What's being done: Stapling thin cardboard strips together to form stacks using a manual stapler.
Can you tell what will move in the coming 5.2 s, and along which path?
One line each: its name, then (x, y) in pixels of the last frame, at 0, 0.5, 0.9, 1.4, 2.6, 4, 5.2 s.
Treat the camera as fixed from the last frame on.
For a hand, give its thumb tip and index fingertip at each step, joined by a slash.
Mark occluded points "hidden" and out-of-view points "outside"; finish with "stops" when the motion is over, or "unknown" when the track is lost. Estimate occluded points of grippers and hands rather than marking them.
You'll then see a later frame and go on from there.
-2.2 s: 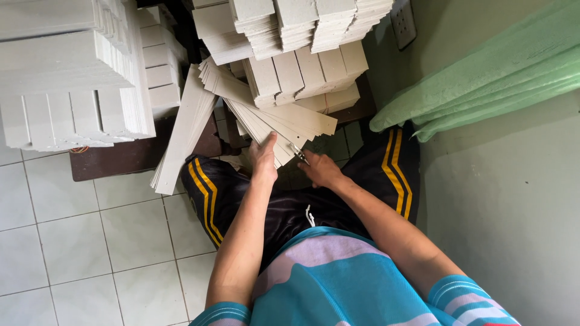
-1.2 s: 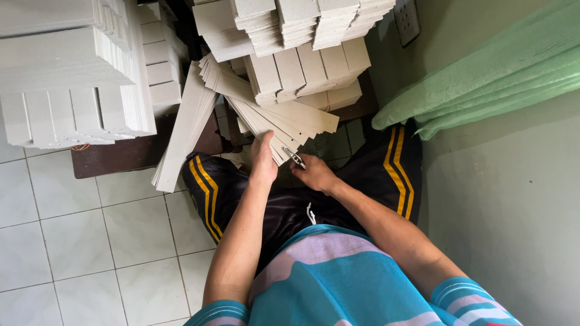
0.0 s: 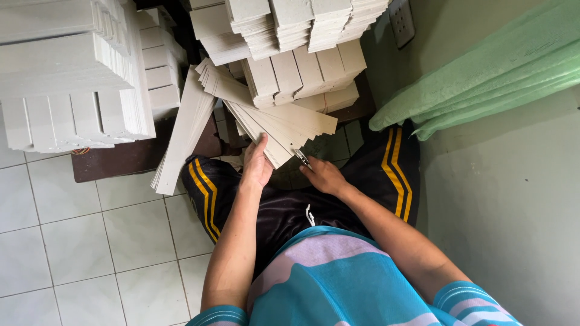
right hand: (301, 168)/(308, 170) (297, 170)/(305, 171) (292, 171)/(299, 173) (293, 169)/(295, 166) (292, 169)/(300, 174) (300, 165)/(303, 165) (290, 173)/(291, 169)

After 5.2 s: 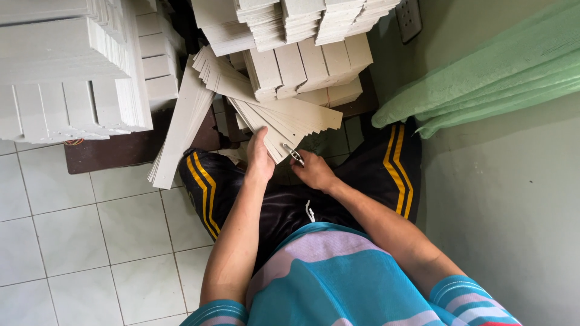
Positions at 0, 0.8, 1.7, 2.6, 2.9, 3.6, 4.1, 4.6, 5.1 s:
right hand: (291, 168)/(292, 165) (298, 166)/(306, 168) (294, 167)/(299, 164) (295, 170)/(302, 171) (291, 170)/(296, 174) (291, 167)/(293, 163) (297, 166)/(304, 168) (285, 171)/(287, 178) (288, 170)/(290, 165)

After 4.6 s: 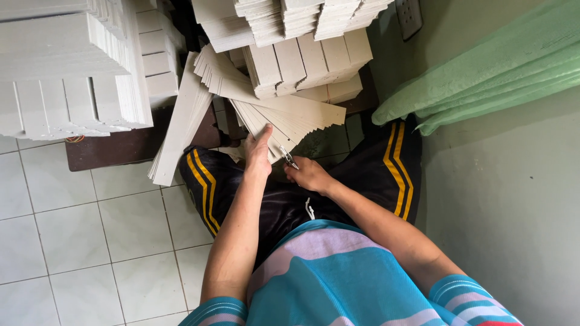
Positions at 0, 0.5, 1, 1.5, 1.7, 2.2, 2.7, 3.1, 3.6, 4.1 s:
small metal plier stapler: (289, 158) (293, 152) (296, 148) (290, 156) (289, 156) (293, 152) (298, 151) (297, 155) (291, 155) (291, 155)
left hand: (272, 127)/(265, 131) (273, 125)/(268, 124) (274, 124)/(268, 130) (276, 123)/(270, 129) (275, 123)/(269, 129) (273, 126)/(268, 128) (272, 122)/(267, 123) (260, 125)/(261, 125) stops
right hand: (285, 168)/(287, 175) (288, 167)/(290, 162) (296, 162)/(299, 157) (286, 166)/(290, 172) (282, 169)/(285, 168) (289, 166)/(289, 163) (296, 162)/(298, 158) (295, 164)/(302, 170) (287, 166)/(292, 174) (282, 168)/(285, 165)

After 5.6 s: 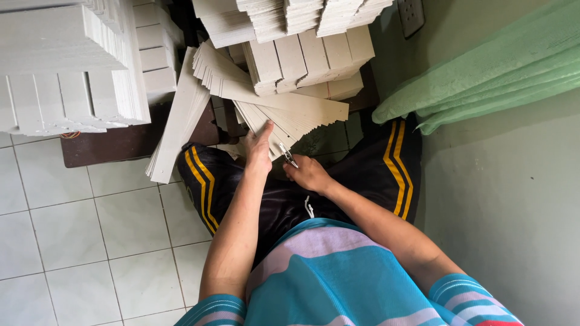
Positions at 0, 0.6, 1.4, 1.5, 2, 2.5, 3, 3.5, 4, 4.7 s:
left hand: (273, 122)/(266, 127) (271, 125)/(265, 126) (261, 121)/(263, 121) (260, 122)/(261, 123) (260, 122)/(262, 124) (263, 120)/(263, 122) (268, 125)/(263, 127) stops
right hand: (284, 165)/(288, 174) (290, 164)/(293, 159) (297, 163)/(303, 168) (295, 166)/(302, 170) (285, 165)/(291, 171) (285, 168)/(286, 164) (295, 163)/(297, 156) (284, 169)/(288, 173) (282, 170)/(281, 166) (295, 164)/(297, 160)

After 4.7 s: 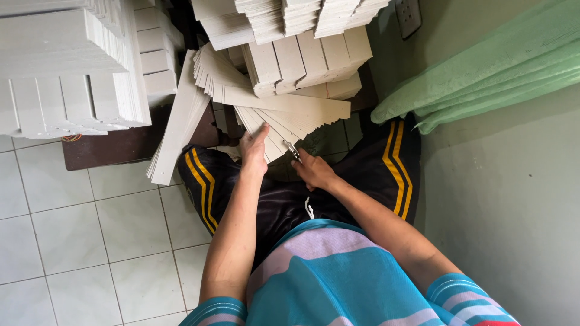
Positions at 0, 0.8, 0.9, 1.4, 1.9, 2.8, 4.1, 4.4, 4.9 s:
left hand: (269, 124)/(263, 130) (270, 123)/(264, 126) (269, 120)/(266, 122) (267, 122)/(263, 127) (252, 119)/(259, 120) (255, 122)/(257, 124) (266, 123)/(263, 129) stops
right hand: (294, 165)/(296, 161) (279, 171)/(281, 167) (282, 171)/(282, 166) (293, 164)/(300, 165) (294, 165)/(303, 170) (280, 168)/(285, 175) (289, 166)/(296, 169) (281, 169)/(286, 174) (278, 169)/(282, 172)

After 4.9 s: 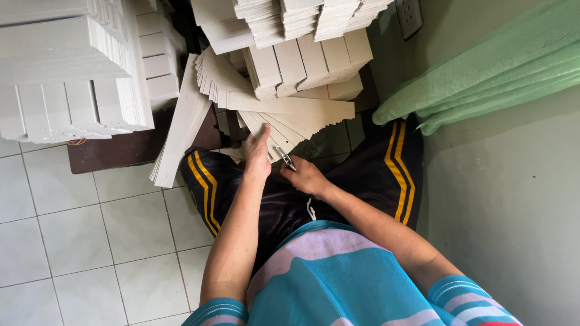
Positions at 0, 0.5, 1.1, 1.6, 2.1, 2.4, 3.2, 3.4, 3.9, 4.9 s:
small metal plier stapler: (286, 158) (291, 154) (293, 153) (285, 159) (287, 156) (291, 155) (284, 161) (284, 160) (287, 158) (327, 138)
right hand: (280, 172)/(284, 175) (291, 165)/(294, 162) (293, 165)/(300, 167) (283, 169)/(286, 177) (282, 172)/(282, 166) (288, 170)/(293, 166) (281, 173)/(288, 177) (281, 172)/(285, 176) (284, 171)/(283, 169) (327, 151)/(330, 149)

